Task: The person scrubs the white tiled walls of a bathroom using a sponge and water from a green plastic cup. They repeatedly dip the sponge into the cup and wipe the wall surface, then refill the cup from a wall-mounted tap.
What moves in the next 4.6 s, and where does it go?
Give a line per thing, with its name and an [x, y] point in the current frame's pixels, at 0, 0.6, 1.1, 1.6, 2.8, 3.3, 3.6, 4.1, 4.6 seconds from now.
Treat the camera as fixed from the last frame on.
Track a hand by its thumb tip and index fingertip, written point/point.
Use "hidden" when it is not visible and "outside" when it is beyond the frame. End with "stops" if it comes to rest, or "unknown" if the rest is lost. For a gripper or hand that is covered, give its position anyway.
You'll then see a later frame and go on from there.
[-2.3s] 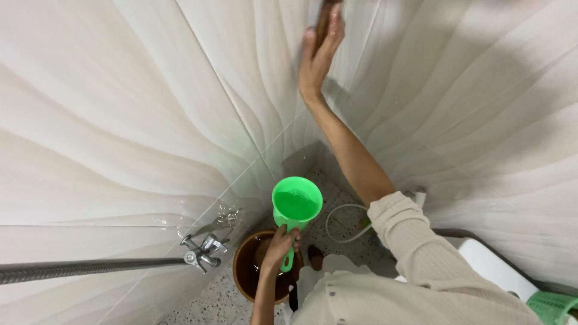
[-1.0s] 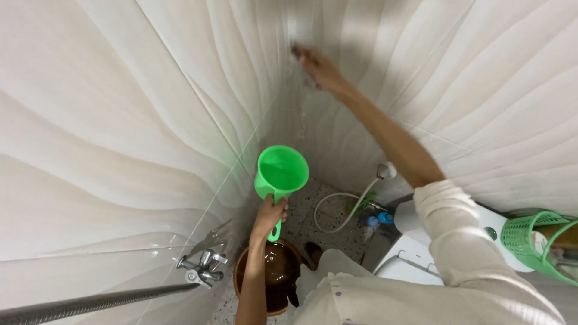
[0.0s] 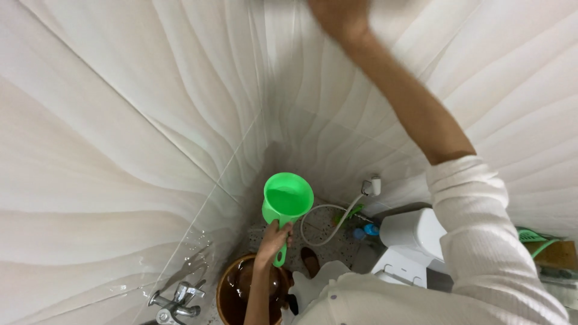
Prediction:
green plastic cup with handle: [287, 200] [309, 200] [317, 198] [325, 195] [377, 201] [376, 192] [346, 192] [354, 208] [370, 204]
brown wooden scrub brush: hidden [406, 73] [427, 116] hidden [427, 189] [391, 210] [541, 97] [455, 155] [486, 156]
left hand: [291, 221]/[289, 225] [308, 223]/[307, 225] [313, 224]/[311, 228] [319, 220]/[318, 224] [366, 226]/[358, 223] [368, 217]/[359, 212] [337, 217]/[335, 220] [341, 230]/[339, 233] [357, 224]/[355, 228]
right hand: [301, 20]/[284, 2] [410, 86]/[396, 75] [433, 110]/[423, 105] unknown

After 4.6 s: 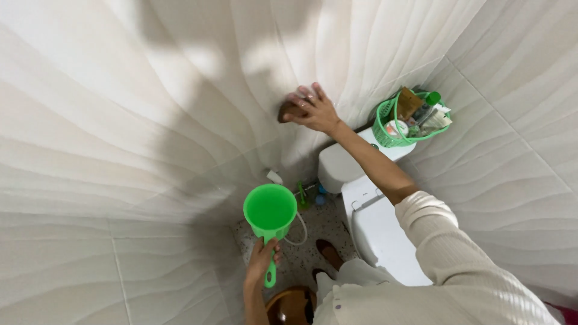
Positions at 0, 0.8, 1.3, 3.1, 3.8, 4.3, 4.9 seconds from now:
green plastic cup with handle: [270, 212] [294, 194] [303, 189] [294, 199] [329, 170] [345, 164] [355, 154]
brown wooden scrub brush: [293, 108] outside hidden hidden [395, 44] outside [474, 7]
left hand: [276, 237]/[278, 241] [296, 218]/[297, 223] [305, 214]/[304, 222] [299, 222]/[299, 225] [327, 193]/[327, 198] [338, 188]/[336, 192] [342, 179]/[338, 182]
right hand: [287, 111]/[279, 113] outside unknown

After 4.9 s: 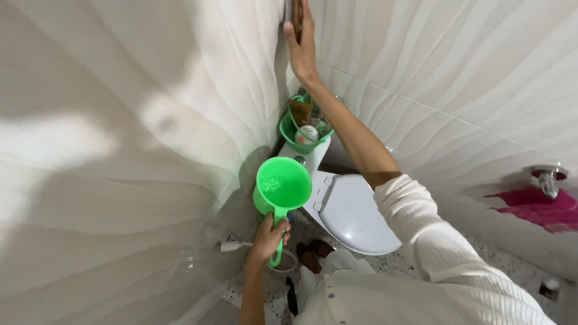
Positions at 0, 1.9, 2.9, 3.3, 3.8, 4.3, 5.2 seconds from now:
green plastic cup with handle: [283, 188] [348, 177] [369, 173] [378, 171] [363, 170] [394, 169] [429, 171]
brown wooden scrub brush: [294, 16] outside outside outside [487, 93] [552, 112] outside
left hand: [286, 218]/[285, 222] [345, 201]/[341, 203] [358, 195]/[355, 197] [367, 191]/[363, 195] [356, 192]/[353, 195] [384, 191]/[383, 193] [417, 193]/[413, 196]
right hand: [291, 32]/[307, 7] [347, 24]/[319, 9] unknown

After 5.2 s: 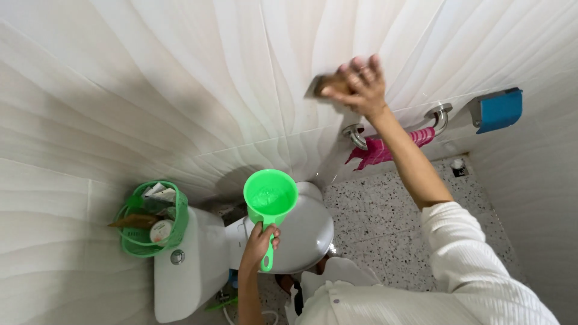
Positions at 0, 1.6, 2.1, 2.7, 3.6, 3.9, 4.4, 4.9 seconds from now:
green plastic cup with handle: [270, 197] [264, 206] [274, 205] [306, 194] [368, 170] [405, 166] [431, 154] [402, 185]
brown wooden scrub brush: [337, 86] hidden [337, 95] [384, 17] [426, 86] [476, 100] [429, 181] outside
left hand: [274, 224]/[274, 227] [264, 233]/[264, 236] [272, 233]/[273, 236] [299, 223]/[299, 224] [361, 203]/[361, 203] [405, 202]/[396, 195] [428, 197]/[422, 186] [393, 211]/[391, 210]

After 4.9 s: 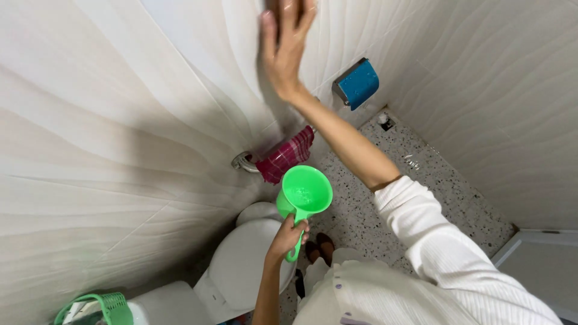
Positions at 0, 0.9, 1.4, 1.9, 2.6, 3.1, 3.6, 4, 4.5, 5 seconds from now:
green plastic cup with handle: [304, 193] [292, 205] [293, 194] [295, 191] [339, 158] [348, 142] [356, 135] [355, 134] [348, 135] [368, 122]
brown wooden scrub brush: [283, 11] [329, 68] outside [328, 6] [362, 32] outside outside outside outside [403, 60]
left hand: [305, 222]/[305, 221] [292, 232]/[292, 231] [293, 223]/[293, 222] [293, 219]/[294, 217] [336, 182]/[334, 185] [348, 166]/[347, 168] [356, 161]/[355, 165] [354, 161]/[353, 165] [346, 163]/[345, 166] [365, 154]/[358, 150]
right hand: [265, 22]/outside [315, 66]/[339, 55] outside unknown

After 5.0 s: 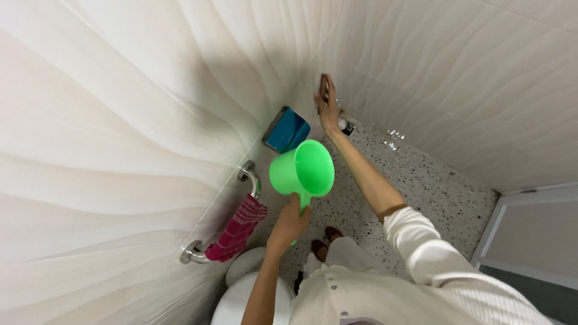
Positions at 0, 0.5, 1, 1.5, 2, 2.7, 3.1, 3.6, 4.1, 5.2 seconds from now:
green plastic cup with handle: [303, 171] [331, 125] [342, 117] [340, 128] [339, 125] [346, 107] [337, 107] [335, 115] [339, 104] [338, 101]
brown wooden scrub brush: [323, 90] [306, 36] outside outside outside outside outside [301, 46] outside hidden
left hand: [310, 207]/[303, 201] [343, 159]/[335, 150] [346, 143]/[343, 146] [343, 152]/[342, 154] [342, 149]/[342, 150] [346, 131]/[344, 135] [336, 130]/[335, 133] [334, 135]/[332, 139] [339, 126]/[338, 129] [358, 119]/[353, 121]
right hand: [317, 93]/[327, 78] [354, 115]/[343, 120] outside outside outside outside outside [295, 53]/[311, 32] outside unknown

